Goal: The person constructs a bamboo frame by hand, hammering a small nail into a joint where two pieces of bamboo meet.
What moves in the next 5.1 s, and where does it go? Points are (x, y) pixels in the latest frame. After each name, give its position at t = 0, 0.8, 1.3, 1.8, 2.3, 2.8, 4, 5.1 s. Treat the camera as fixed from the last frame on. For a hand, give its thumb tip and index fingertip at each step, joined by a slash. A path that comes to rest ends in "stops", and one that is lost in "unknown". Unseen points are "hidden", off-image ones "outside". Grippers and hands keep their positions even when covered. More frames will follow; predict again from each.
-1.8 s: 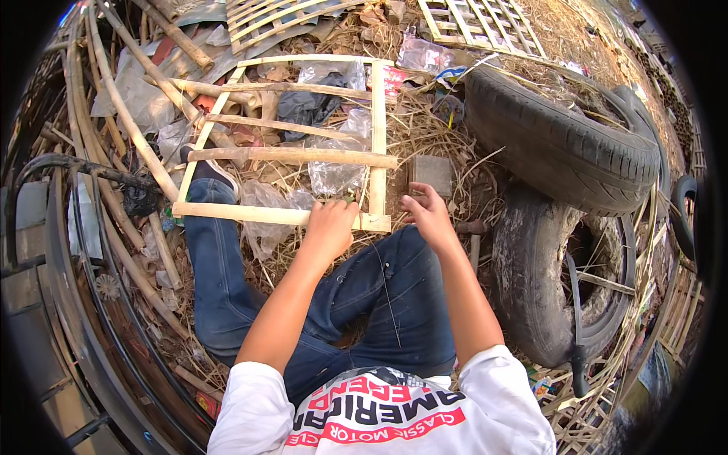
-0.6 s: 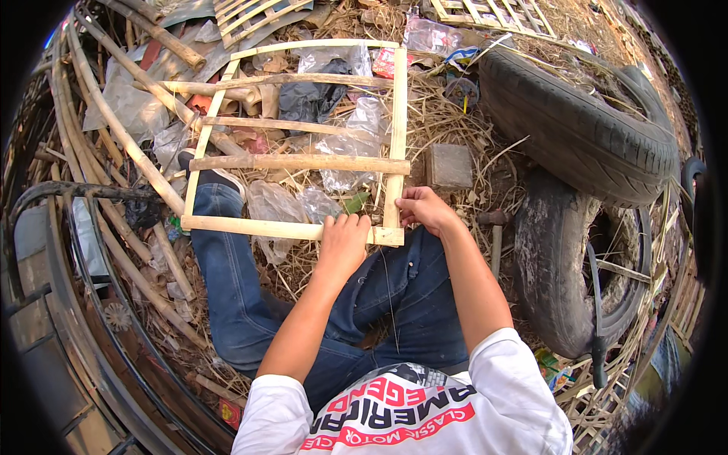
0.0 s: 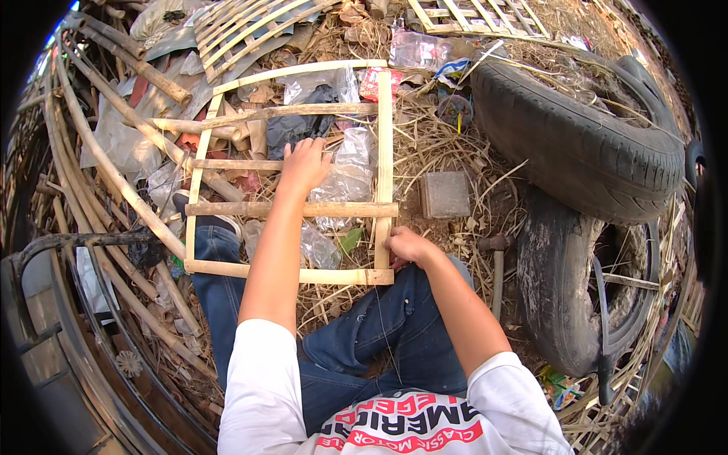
thin bamboo slat: (278, 165) (289, 151) (292, 147) (292, 165) (292, 160) (292, 154) (320, 140) (320, 140)
left hand: (329, 154)/(321, 139) (312, 134)/(300, 150) (309, 127)/(301, 143) (311, 148)/(303, 161) (312, 143)/(303, 158) (311, 135)/(303, 152) (291, 253)/(267, 236) (328, 168)/(324, 163)
right hand: (382, 242)/(382, 243) (387, 233)/(382, 232) (395, 228)/(389, 225) (386, 226)/(381, 225) (390, 223)/(383, 219) (393, 218)/(387, 214) (400, 210)/(393, 209) (393, 221)/(389, 214)

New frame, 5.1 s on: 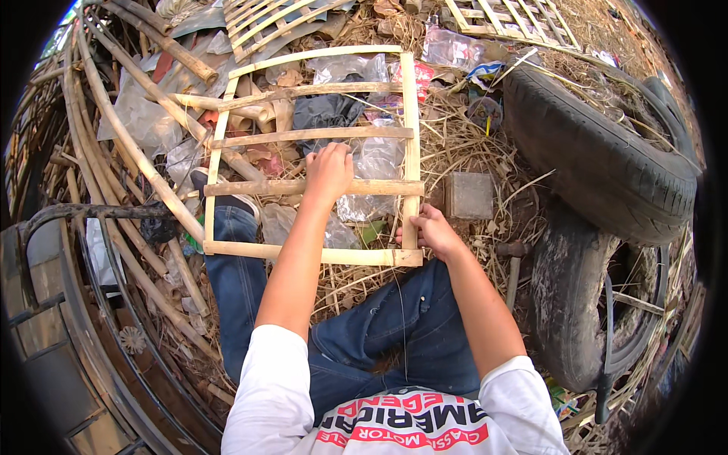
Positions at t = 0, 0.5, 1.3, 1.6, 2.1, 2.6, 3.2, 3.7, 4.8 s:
bamboo frame: (316, 151) (324, 147) (361, 150) (361, 150) (358, 149) stops
thick bamboo slat: (315, 187) (320, 182) (362, 188) stops
thin bamboo slat: (313, 133) (313, 133) (313, 133) (313, 133) (313, 133) (313, 133) (313, 133) (313, 133) (345, 122)
left hand: (351, 157)/(348, 151) (379, 169)/(369, 178) (424, 169)/(412, 180) (421, 169)/(409, 180) (421, 165)/(410, 178) (417, 162)/(407, 174) (410, 165)/(398, 162) (350, 188)/(334, 173) (384, 100)/(367, 118)
right hand: (413, 216)/(408, 209) (424, 208)/(418, 204) (464, 219)/(474, 200) (459, 225)/(471, 199) (458, 224)/(471, 197) (457, 226)/(470, 199) (459, 226)/(469, 199) (470, 217)/(477, 195) (460, 224)/(468, 202)

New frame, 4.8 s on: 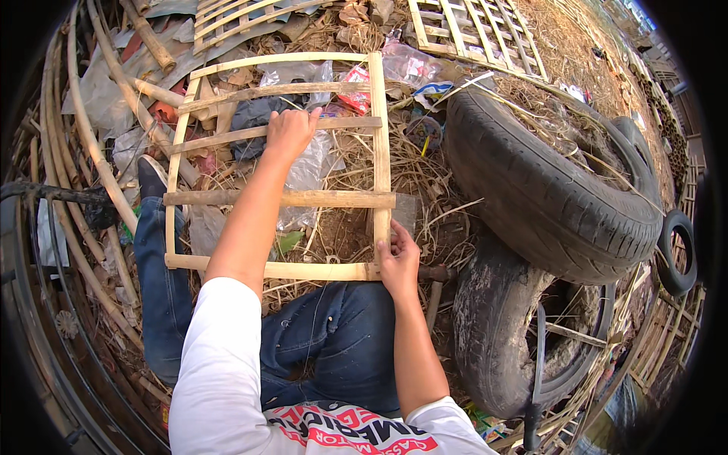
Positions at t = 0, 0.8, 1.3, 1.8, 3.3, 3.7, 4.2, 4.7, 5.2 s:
gray square block: (400, 213) (400, 213) (400, 213) (400, 213) (398, 214) (391, 209) (389, 198) (394, 192) (394, 192)
left hand: (319, 110)/(302, 126) (354, 193)/(341, 168) (358, 208)/(342, 176) (239, 265)/(214, 246) (338, 209)/(343, 193) (338, 205)/(343, 189) (340, 205)/(341, 184) (341, 198)/(339, 184) (340, 197)/(339, 186)
right hand: (379, 243)/(391, 221) (378, 238)/(397, 226) (391, 260)/(396, 251) (382, 267)/(383, 254) (397, 238)/(412, 198) (394, 230)/(401, 182) (395, 221)/(400, 178) (371, 215)/(396, 195) (371, 215)/(396, 199)

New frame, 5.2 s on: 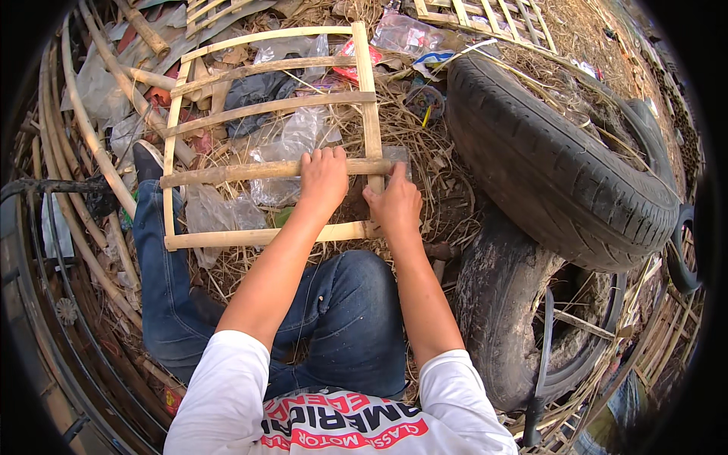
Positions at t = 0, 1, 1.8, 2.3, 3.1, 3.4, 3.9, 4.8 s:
right hand: (370, 188)/(396, 171) (372, 190)/(391, 182) (371, 190)/(390, 181) (369, 191)/(387, 182) (372, 192)/(390, 183) (402, 194)/(417, 182) (417, 264)/(428, 254) (414, 301)/(422, 289)

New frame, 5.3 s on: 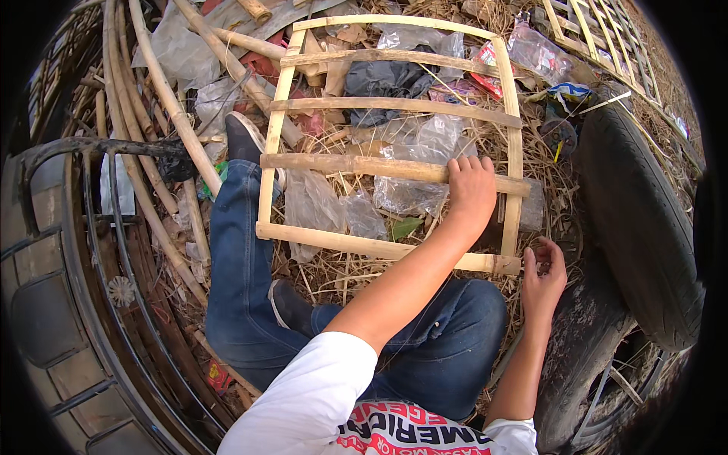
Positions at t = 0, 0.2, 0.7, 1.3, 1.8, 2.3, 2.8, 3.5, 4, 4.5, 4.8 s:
bamboo frame: (392, 132) (391, 133) (404, 135) (407, 139) (416, 126) (415, 108) (407, 112) (403, 119) (411, 123) (410, 130) (407, 134)
thick bamboo slat: (396, 168) (394, 170) (404, 173) (407, 168) (414, 163) (408, 157) (408, 157) (410, 159) (410, 161) (408, 167) (405, 168)
left hand: (481, 177)/(479, 172) (484, 177)/(482, 172) (481, 177)/(480, 174) (475, 171)/(474, 167) (472, 169)/(474, 158) (464, 167)/(468, 151) (466, 170)/(473, 152) (470, 167)/(476, 153) (473, 170)/(478, 156) (474, 175)/(477, 164) (475, 191)/(477, 167)
right hand: (529, 254)/(541, 242) (519, 245)/(529, 233) (511, 246)/(519, 239) (537, 296)/(550, 284) (512, 346)/(519, 337) (493, 396)/(500, 388) (508, 362)/(512, 357) (509, 364)/(512, 363) (509, 370)/(511, 372) (538, 204)/(544, 196) (521, 181)/(523, 175)

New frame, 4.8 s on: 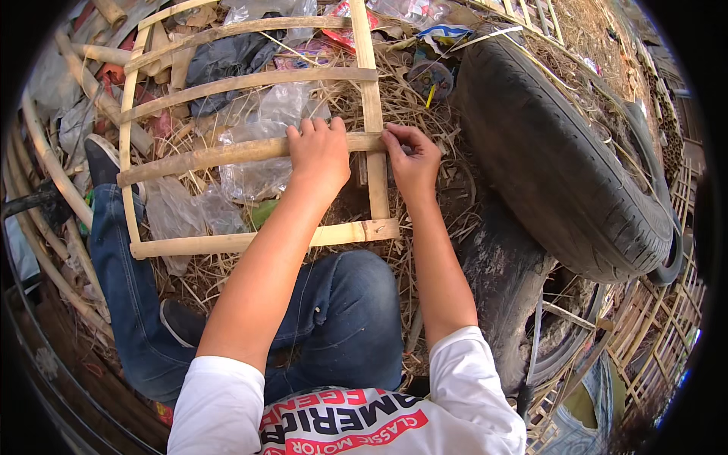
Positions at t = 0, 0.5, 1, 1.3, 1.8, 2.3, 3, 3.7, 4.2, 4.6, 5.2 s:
hammer: (416, 324) (416, 324) (416, 324) (416, 324) (431, 286) (430, 285) (460, 237) (491, 308) (438, 204) (428, 193) (420, 189)
left hand: (335, 156)/(334, 130) (379, 149)/(376, 129) (383, 142)/(376, 136) (381, 138)/(373, 133) (385, 136)/(368, 132) (387, 139)/(372, 134) (388, 138)/(372, 133) (389, 138)/(374, 132) stops
right hand: (386, 135)/(389, 128) (389, 139)/(389, 133) (397, 149)/(389, 133) (399, 150)/(388, 129) (416, 314)/(431, 299) (419, 288)/(435, 278) (447, 245)/(475, 215) (475, 325)/(506, 292) (427, 203)/(449, 166) (420, 194)/(437, 155) (418, 195)/(437, 157)

